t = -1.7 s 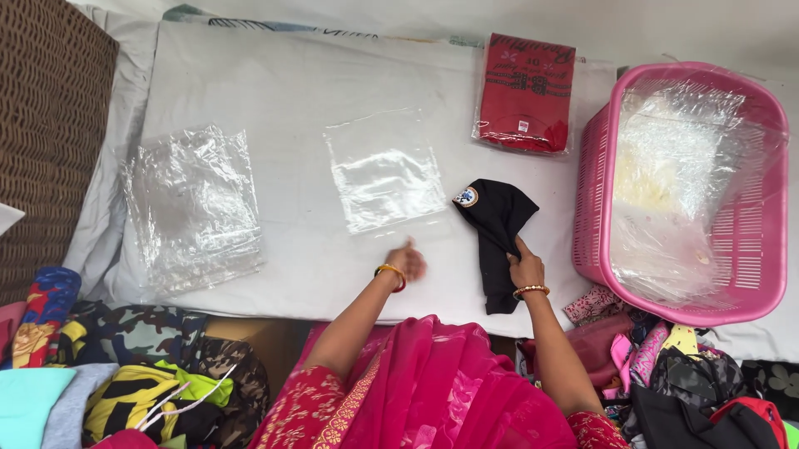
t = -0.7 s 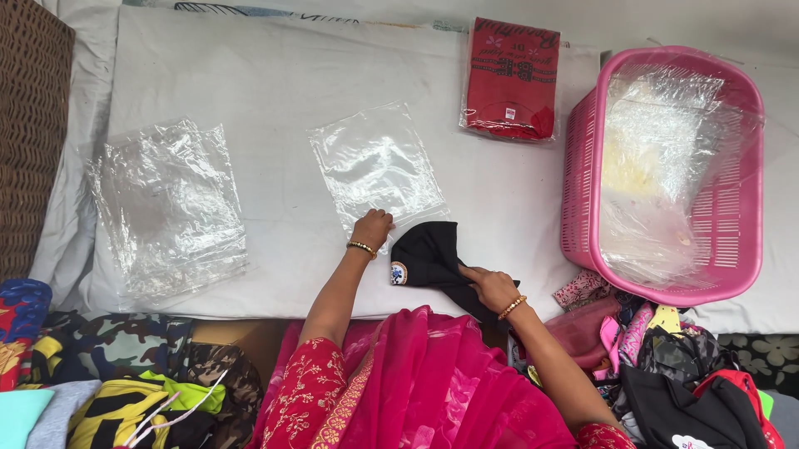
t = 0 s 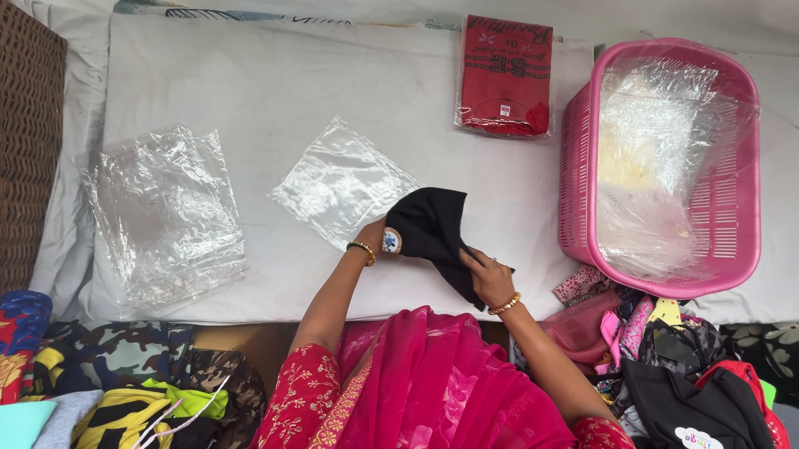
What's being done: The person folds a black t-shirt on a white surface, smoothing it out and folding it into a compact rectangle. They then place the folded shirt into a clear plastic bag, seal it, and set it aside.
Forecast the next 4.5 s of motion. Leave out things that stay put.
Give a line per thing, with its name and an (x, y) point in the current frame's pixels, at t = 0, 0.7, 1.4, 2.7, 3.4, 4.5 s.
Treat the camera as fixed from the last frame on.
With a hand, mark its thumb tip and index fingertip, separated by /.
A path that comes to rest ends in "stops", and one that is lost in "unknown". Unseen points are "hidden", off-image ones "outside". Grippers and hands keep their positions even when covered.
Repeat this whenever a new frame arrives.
black t-shirt: (434, 233) (435, 235) (436, 193) (447, 201) (440, 204) (430, 204)
clear plastic bag: (347, 185) (364, 186) (438, 194) (441, 188) (433, 193) (423, 191)
left hand: (386, 238)/(390, 221) (393, 240)/(422, 214) (471, 268)/(504, 249) (452, 300)/(462, 295) (445, 279)/(450, 247) (427, 254)/(417, 234)
right hand: (472, 266)/(458, 249) (474, 261)/(451, 240) (452, 232)/(460, 197) (446, 273)/(429, 249) (448, 236)/(462, 209) (468, 241)/(478, 219)

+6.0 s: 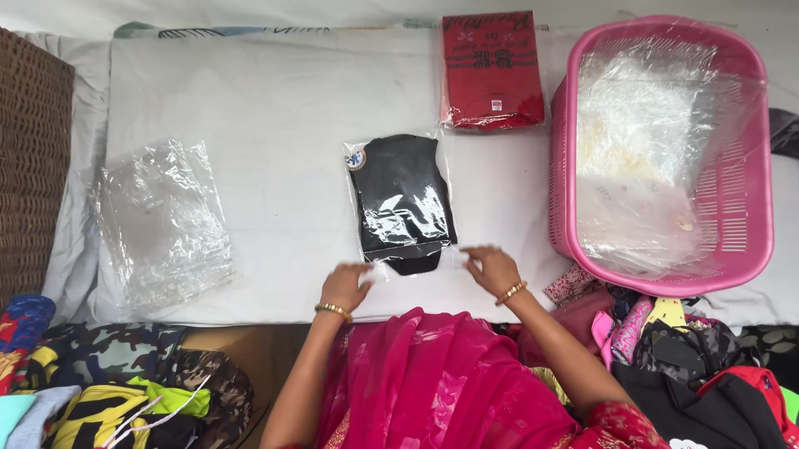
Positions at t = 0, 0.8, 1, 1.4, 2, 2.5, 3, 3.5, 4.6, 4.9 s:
black t-shirt: (402, 200) (406, 213) (410, 209) (406, 199) (414, 196) (413, 200) (395, 195) (396, 206) (384, 202) (384, 191)
clear plastic bag: (401, 197) (405, 212) (409, 207) (404, 198) (412, 189) (409, 186) (394, 184) (395, 190) (384, 185) (383, 178)
left hand: (370, 283)/(372, 268) (381, 249)/(353, 228) (386, 254)/(363, 226) (422, 262)/(432, 244) (432, 248)/(438, 237) (422, 239)/(430, 231) (426, 242)/(434, 231) (420, 250)/(428, 232) (420, 252)/(430, 225) (409, 239)/(407, 220)
right hand: (463, 265)/(460, 252) (445, 237)/(457, 221) (454, 222)/(461, 208) (451, 264)/(445, 261) (372, 214)/(369, 199) (376, 205)/(378, 196) (370, 187)/(364, 175) (369, 214)/(354, 197) (372, 184)/(365, 152) (368, 210)/(362, 178)

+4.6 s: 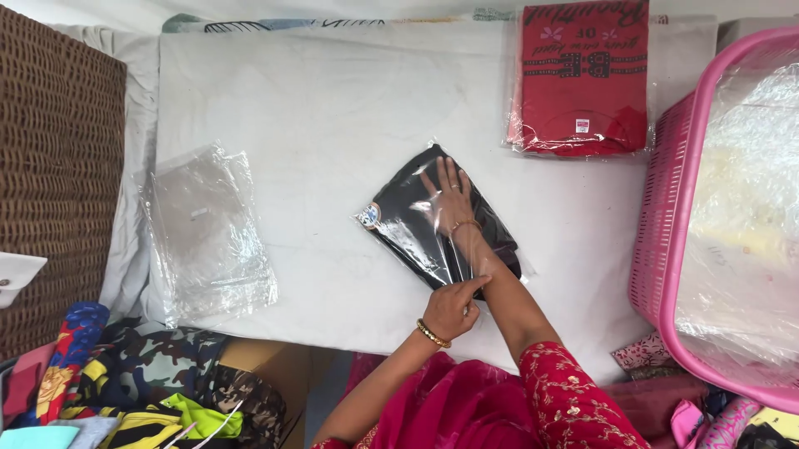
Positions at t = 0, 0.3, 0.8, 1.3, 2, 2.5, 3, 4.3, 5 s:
black t-shirt: (439, 220) (440, 210) (445, 231) (453, 226) (442, 229) (448, 226) stops
clear plastic bag: (439, 220) (439, 210) (445, 231) (451, 226) (442, 229) (448, 226) stops
left hand: (470, 299)/(486, 274) (460, 282)/(460, 262) (416, 254)/(394, 229) (432, 261)/(419, 230) (445, 292)/(424, 258) (376, 236)/(360, 229) (372, 224)/(373, 235) (493, 344)/(492, 320) (474, 307)/(455, 276)
right hand: (428, 199)/(424, 165) (421, 231)/(417, 197) (439, 280)/(421, 259) (455, 285)/(451, 254) (442, 307)/(450, 250) (448, 294)/(444, 255) (454, 274)/(459, 229) (491, 302)/(488, 275) (474, 304)/(481, 270)

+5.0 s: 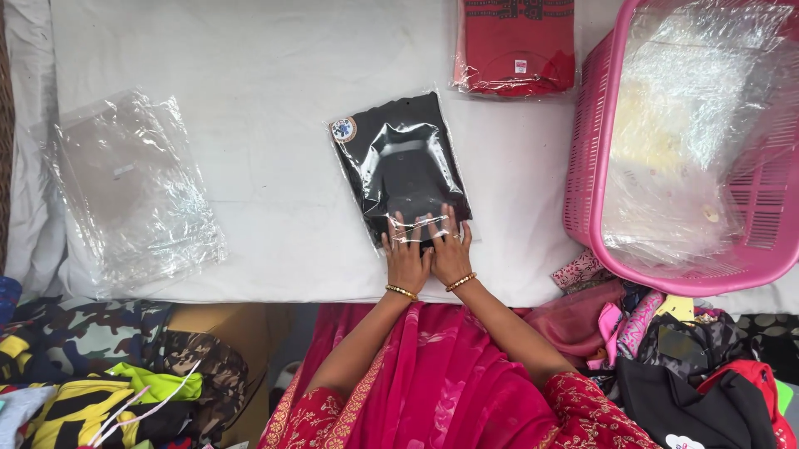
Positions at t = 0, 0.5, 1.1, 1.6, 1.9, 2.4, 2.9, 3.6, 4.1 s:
black t-shirt: (402, 170) (408, 176) (402, 196) (410, 186) (407, 194) (416, 185) (403, 193) (487, 119) (440, 71)
clear plastic bag: (402, 170) (408, 176) (402, 193) (410, 186) (407, 191) (415, 182) (404, 196) (487, 122) (441, 75)
left hand: (429, 247)/(410, 217) (426, 247)/(405, 216) (380, 280)/(385, 268) (369, 231)/(347, 216) (402, 244)/(396, 212) (382, 230)/(363, 208) (373, 228)/(374, 224) (429, 174)/(429, 138) (407, 159)/(398, 149)
right hand: (429, 244)/(435, 210) (428, 247)/(441, 213) (462, 256)/(464, 241) (453, 225)/(461, 214) (430, 236)/(439, 203) (461, 231)/(478, 203) (447, 224)/(443, 221) (551, 183)/(556, 145) (493, 233)/(525, 191)

